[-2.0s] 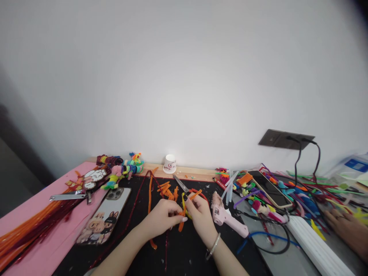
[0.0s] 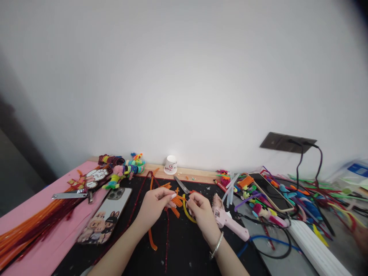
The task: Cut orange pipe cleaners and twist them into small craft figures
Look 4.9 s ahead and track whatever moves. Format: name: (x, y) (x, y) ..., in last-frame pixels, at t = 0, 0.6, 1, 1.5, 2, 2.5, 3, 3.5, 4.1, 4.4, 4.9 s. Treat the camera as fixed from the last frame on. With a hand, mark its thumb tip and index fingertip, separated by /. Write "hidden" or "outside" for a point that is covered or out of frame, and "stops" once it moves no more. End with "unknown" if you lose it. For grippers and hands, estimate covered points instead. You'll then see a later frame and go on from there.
bunch of short orange pipe cleaner pieces: (177, 199) (177, 195) (172, 194) (173, 193) (172, 194) (171, 192) (177, 212) (183, 198) (182, 197) (183, 196) (181, 199)
left hand: (176, 194)/(175, 196) (177, 193)/(177, 185) (175, 189)/(172, 183) (180, 194)/(180, 206) (182, 198)/(178, 205) (181, 197)/(173, 205) (184, 226)/(178, 235) (185, 208)/(177, 216) (181, 205)/(179, 217) (179, 197)/(174, 203) (183, 201)/(176, 208)
right hand: (186, 198)/(190, 208) (185, 197)/(187, 208) (182, 200)/(183, 209) (183, 199)/(184, 208) (179, 204)/(180, 212) (184, 198)/(187, 212) (179, 203)/(185, 219) (188, 194)/(192, 209) (184, 196)/(187, 212) (187, 196)/(188, 210) (185, 199)/(189, 210)

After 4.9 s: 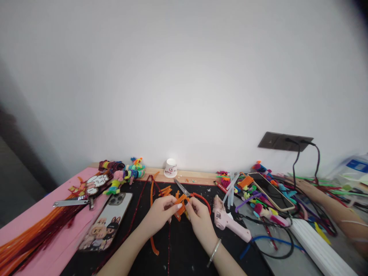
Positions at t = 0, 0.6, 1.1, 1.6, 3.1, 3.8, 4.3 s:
scissors with red and yellow handles: (187, 195) (187, 197) (188, 200) (184, 191) (181, 217) (183, 211) (183, 210)
bunch of short orange pipe cleaner pieces: (181, 202) (173, 192) (171, 190) (166, 188) (158, 180) (164, 187) (164, 190)
left hand: (183, 204)/(177, 211) (173, 192)/(173, 200) (172, 191)/(170, 194) (170, 189)/(162, 196) (162, 184)/(158, 187) (169, 189)/(166, 194) (171, 190)/(166, 197)
right hand: (186, 202)/(190, 213) (196, 213)/(189, 199) (200, 215)/(195, 201) (187, 204)/(191, 195) (184, 221)/(181, 238) (184, 212)/(186, 232) (185, 207)/(187, 228)

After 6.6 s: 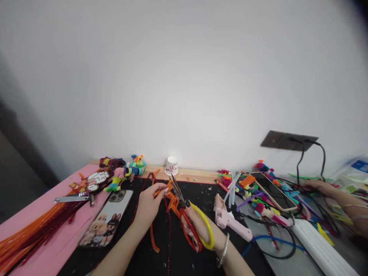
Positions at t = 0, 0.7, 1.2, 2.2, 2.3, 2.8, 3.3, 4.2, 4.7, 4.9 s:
scissors with red and yellow handles: (186, 209) (185, 208) (185, 208) (190, 201) (187, 200) (182, 197) stops
bunch of short orange pipe cleaner pieces: (164, 189) (167, 191) (167, 188) (165, 189) (166, 188) (167, 190) (177, 203) (174, 197) (184, 201) (182, 200)
left hand: (166, 189)/(168, 189) (168, 183)/(170, 196) (166, 182)/(165, 194) (169, 186)/(170, 188) (169, 188)/(170, 188) (171, 190)/(168, 193) (181, 203)/(177, 208) (174, 197)/(176, 193) (180, 205)/(182, 210) (179, 203)/(181, 209)
right hand: (186, 202)/(186, 226) (188, 201)/(185, 227) (190, 198)/(184, 228) (182, 202)/(188, 215) (185, 207)/(190, 214) (190, 211)/(185, 199) (183, 206)/(179, 208) (190, 204)/(184, 201) (187, 204)/(185, 196) (188, 204)/(185, 196)

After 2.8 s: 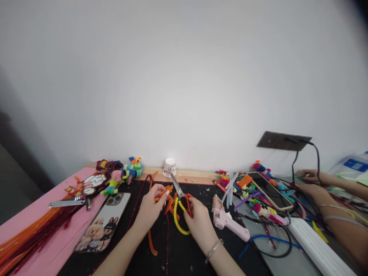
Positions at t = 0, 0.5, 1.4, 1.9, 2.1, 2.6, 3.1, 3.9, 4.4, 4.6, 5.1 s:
bunch of short orange pipe cleaner pieces: (165, 192) (175, 205) (172, 199) (182, 202) (180, 202) (178, 198) (178, 199) (176, 200) (178, 202) (180, 204) (181, 201)
left hand: (169, 191)/(166, 195) (179, 205)/(176, 210) (172, 198)/(174, 194) (178, 206)/(180, 212) (177, 204)/(180, 211) (175, 198)/(177, 205) (177, 202)/(176, 211) (172, 203)/(175, 201) (176, 206)/(182, 206) (177, 206)/(177, 213) (164, 194)/(168, 191)
right hand: (188, 212)/(184, 201) (181, 208)/(177, 209) (188, 206)/(182, 203) (185, 205)/(184, 198) (186, 205)/(183, 197) (182, 208)/(179, 204) (184, 207)/(180, 206) (186, 205)/(184, 204) (184, 207)/(185, 203) (183, 208)/(183, 200) (188, 202)/(187, 202)

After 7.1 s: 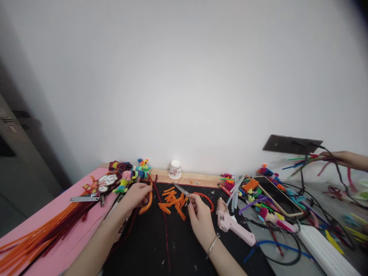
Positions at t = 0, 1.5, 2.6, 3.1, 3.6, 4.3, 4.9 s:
long orange pipe cleaner: (148, 202) (195, 205) (219, 215) (227, 224) (224, 222) (198, 201) (202, 198)
left hand: (153, 189)/(148, 195) (168, 186)/(167, 194) (171, 200)/(168, 204) (178, 202)/(175, 205) (177, 194)/(176, 192) (155, 183)/(154, 175) (139, 164)/(143, 163)
right hand: (190, 204)/(185, 199) (182, 210)/(186, 201) (193, 199)/(190, 197) (188, 206)/(186, 203) (185, 206)/(185, 206) (189, 199)/(190, 216) (190, 199)/(189, 216)

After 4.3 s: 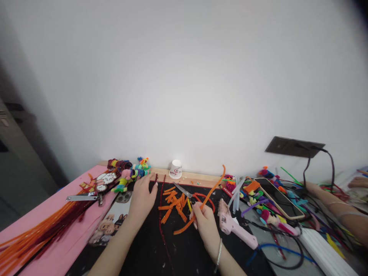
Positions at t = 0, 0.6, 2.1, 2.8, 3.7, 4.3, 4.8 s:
long orange pipe cleaner: (204, 204) (207, 202) (205, 203) (207, 201) (208, 202) (208, 201) (228, 208)
pastel and teal pipe cleaner figure: (143, 168) (144, 166) (150, 153) (195, 163) (190, 171) stops
left hand: (156, 182)/(155, 174) (140, 163)/(143, 161) (143, 159)/(148, 158) (194, 171)/(195, 172) (189, 178)/(190, 173) (190, 185)/(190, 171) (183, 187)/(181, 183)
right hand: (192, 200)/(192, 217) (193, 200)/(191, 218) (192, 201)/(191, 219) (193, 199)/(190, 218) (194, 199)/(190, 219) (193, 199)/(190, 218) (199, 197)/(197, 203)

